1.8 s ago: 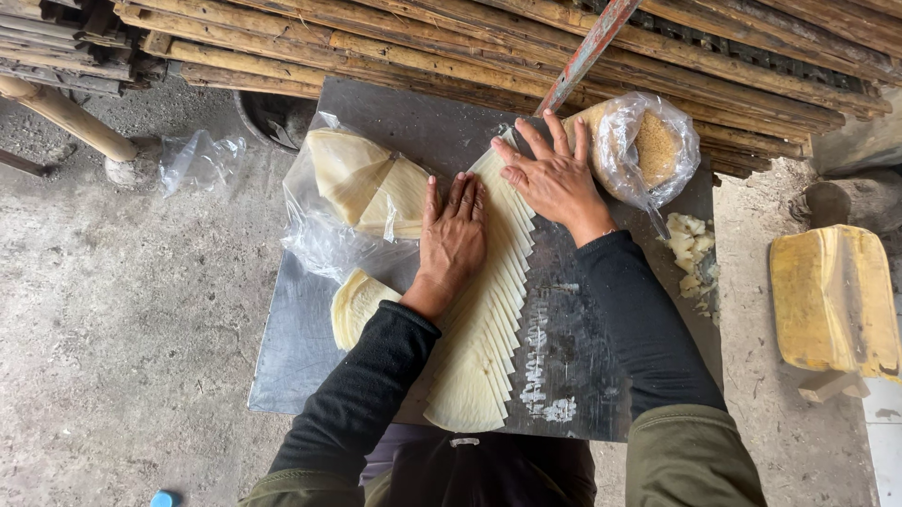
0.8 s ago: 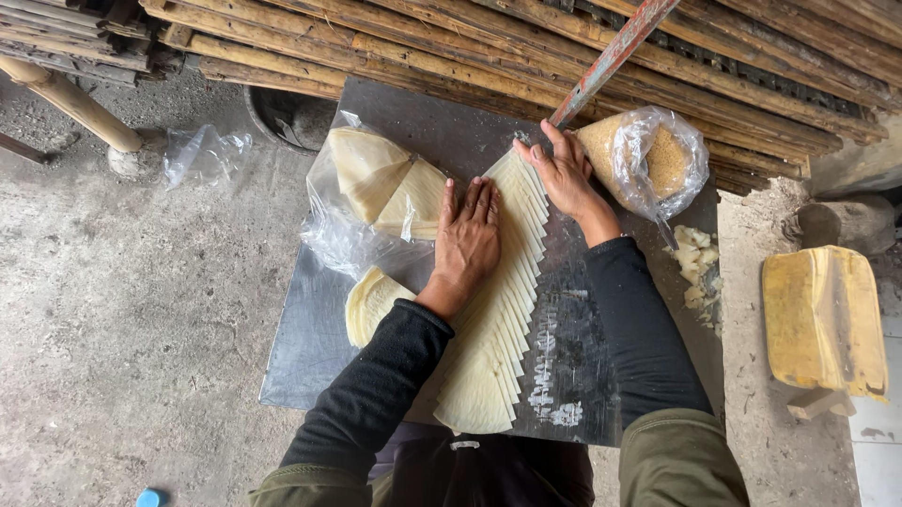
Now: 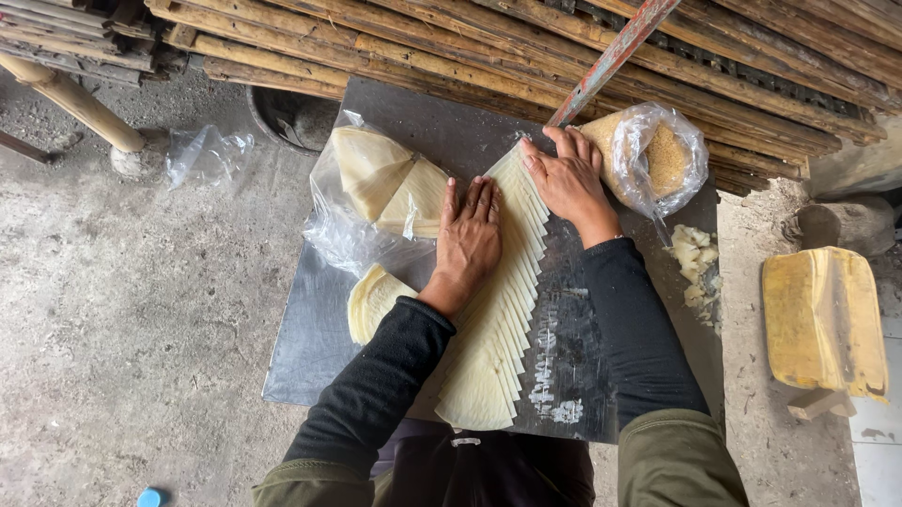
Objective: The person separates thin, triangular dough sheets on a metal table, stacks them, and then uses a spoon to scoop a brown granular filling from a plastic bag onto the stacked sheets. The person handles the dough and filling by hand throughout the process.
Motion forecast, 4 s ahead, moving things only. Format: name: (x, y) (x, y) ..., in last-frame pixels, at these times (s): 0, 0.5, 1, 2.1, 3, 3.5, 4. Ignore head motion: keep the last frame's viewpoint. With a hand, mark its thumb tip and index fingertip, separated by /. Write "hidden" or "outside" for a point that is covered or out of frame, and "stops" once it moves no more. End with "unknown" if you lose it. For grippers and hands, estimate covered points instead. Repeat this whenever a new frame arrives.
small fanned stack of triangular dough sheets: (481, 377) (481, 377) (478, 362) (475, 358) (474, 362) (479, 355) (483, 348)
left hand: (490, 220)/(493, 183) (486, 217)/(491, 177) (509, 196)/(513, 169) (417, 359)/(406, 339) (442, 355)/(437, 332) (457, 337)/(445, 322) (466, 320)/(451, 298)
right hand: (529, 160)/(523, 145) (560, 250)/(561, 220) (466, 423)/(461, 407) (506, 373)/(524, 332) (487, 382)/(486, 375) (464, 422)/(471, 397) (476, 412)/(494, 383)

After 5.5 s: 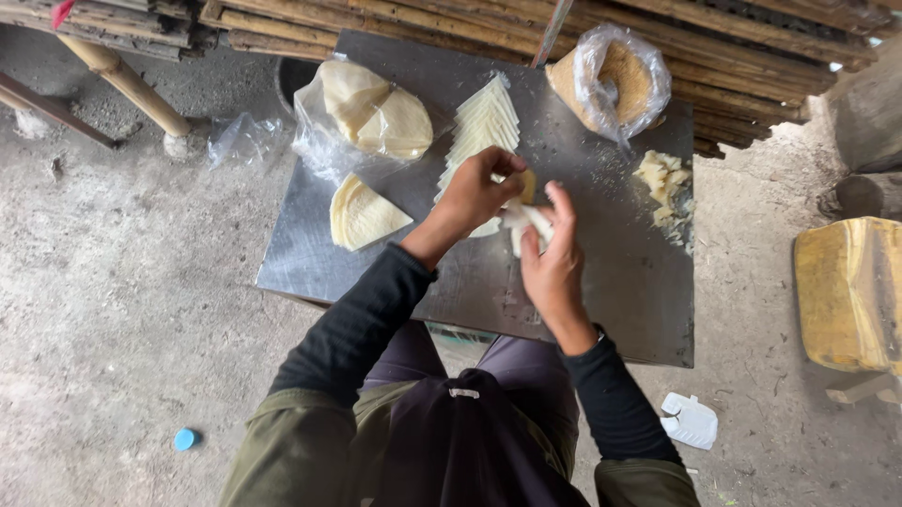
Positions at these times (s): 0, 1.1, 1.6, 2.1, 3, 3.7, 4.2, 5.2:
small fanned stack of triangular dough sheets: (521, 208) (550, 140) (549, 152) stops
single triangular dough sheet: hidden hidden hidden (557, 171) (521, 240) (511, 254) stops
left hand: (520, 181)/(520, 168) (464, 175)/(468, 164) (518, 225)/(526, 210) (528, 243)/(531, 220) (481, 274)/(484, 250) (469, 278)/(482, 259) stops
right hand: (529, 229)/(553, 188) (549, 180)/(590, 124) (562, 179)/(596, 120) (567, 176)/(589, 131) (509, 272)/(490, 242) (607, 175)/(640, 138) (545, 256)/(515, 255) (562, 281)/(570, 247)

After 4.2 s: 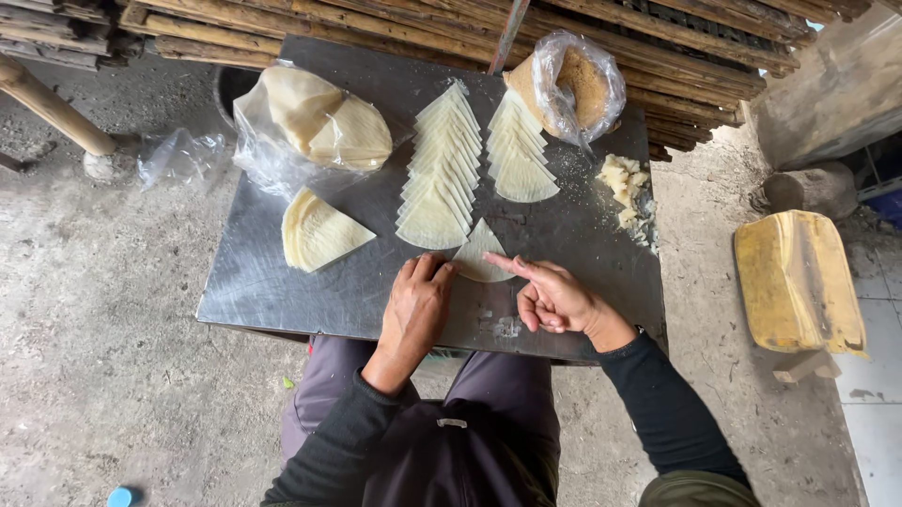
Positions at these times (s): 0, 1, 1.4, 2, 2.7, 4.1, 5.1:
metal spoon: (584, 141) (584, 141) (578, 143) (597, 102) (594, 104) (516, 274) (613, 106)
right hand: (519, 259)/(488, 259) (538, 283)/(543, 248) (577, 162)/(600, 135) (606, 124)/(611, 110) (612, 110)/(608, 106) (566, 306)/(561, 291) (632, 125)/(632, 113)

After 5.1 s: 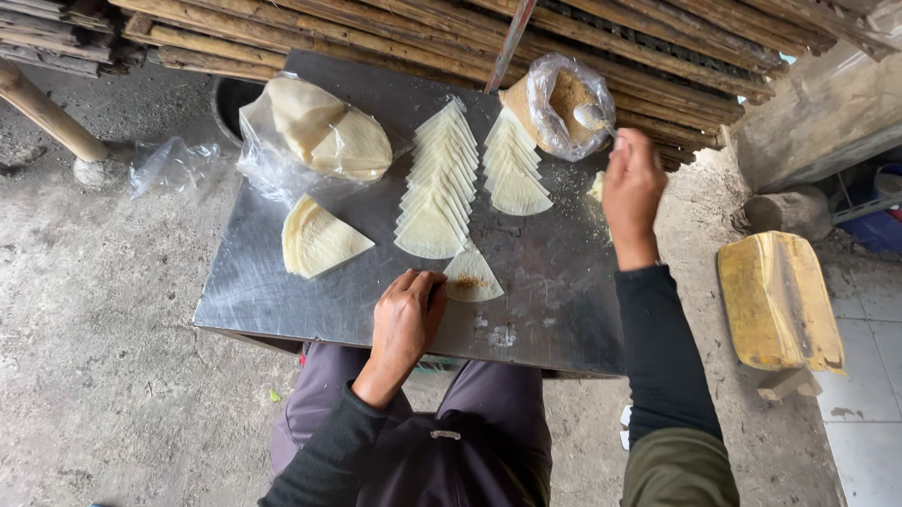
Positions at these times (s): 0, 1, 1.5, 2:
metal spoon: (605, 125) (593, 169) (516, 281) (511, 288)
right hand: (622, 144)/(622, 133) (649, 189)/(645, 186) (563, 312)/(559, 300) (547, 329)/(547, 319)

